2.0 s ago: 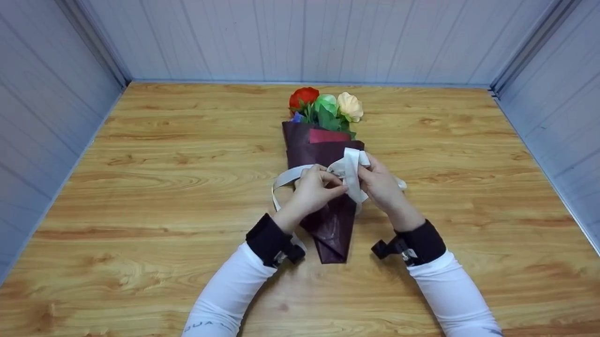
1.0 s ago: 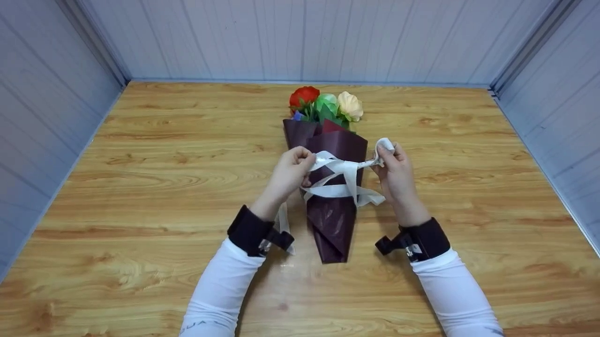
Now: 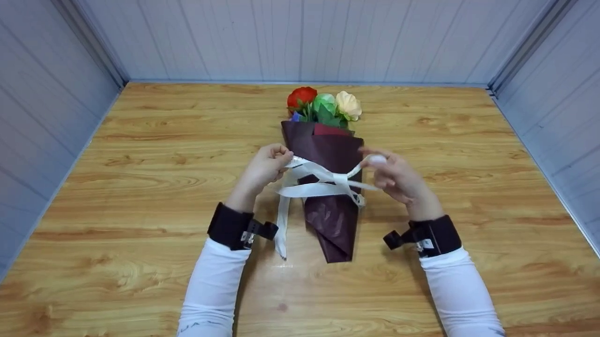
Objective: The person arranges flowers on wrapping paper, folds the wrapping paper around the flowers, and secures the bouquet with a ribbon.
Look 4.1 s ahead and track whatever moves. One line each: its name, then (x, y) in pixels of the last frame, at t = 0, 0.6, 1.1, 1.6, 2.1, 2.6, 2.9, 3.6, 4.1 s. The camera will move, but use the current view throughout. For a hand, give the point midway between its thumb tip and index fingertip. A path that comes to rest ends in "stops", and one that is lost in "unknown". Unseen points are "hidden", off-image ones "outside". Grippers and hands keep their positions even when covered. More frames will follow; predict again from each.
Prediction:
white printed ribbon: (338, 179) (337, 174) (333, 171) (329, 176) (330, 178) (336, 176) (332, 177) (330, 193) hidden
left hand: (288, 155) (279, 152) (273, 151) (268, 148) (263, 156) (250, 154) (245, 156) (238, 179) unknown
right hand: (360, 156) (383, 148) (406, 152) (406, 147) (413, 146) (439, 121) (436, 126) (380, 176) unknown

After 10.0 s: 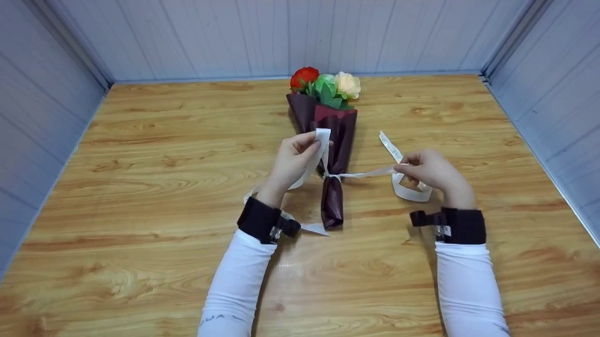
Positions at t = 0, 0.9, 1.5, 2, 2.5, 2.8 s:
white printed ribbon: (332, 175) (352, 170) (351, 162) (345, 166) (337, 164) hidden
left hand: (322, 137) (355, 160) (360, 166) (350, 153) (340, 144) unknown
right hand: (394, 171) (361, 163) (344, 142) (357, 132) (330, 116) unknown

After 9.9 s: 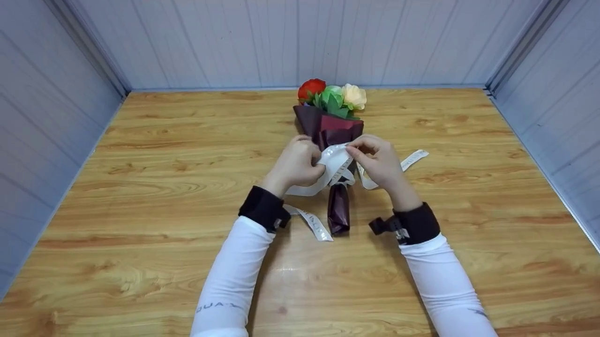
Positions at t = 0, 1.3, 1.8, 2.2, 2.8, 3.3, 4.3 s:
white printed ribbon: (338, 169) (335, 177) (339, 179) (343, 182) (336, 178) stops
left hand: (311, 164) (292, 135) (321, 197) (363, 249) (388, 232) (369, 216) (343, 151)

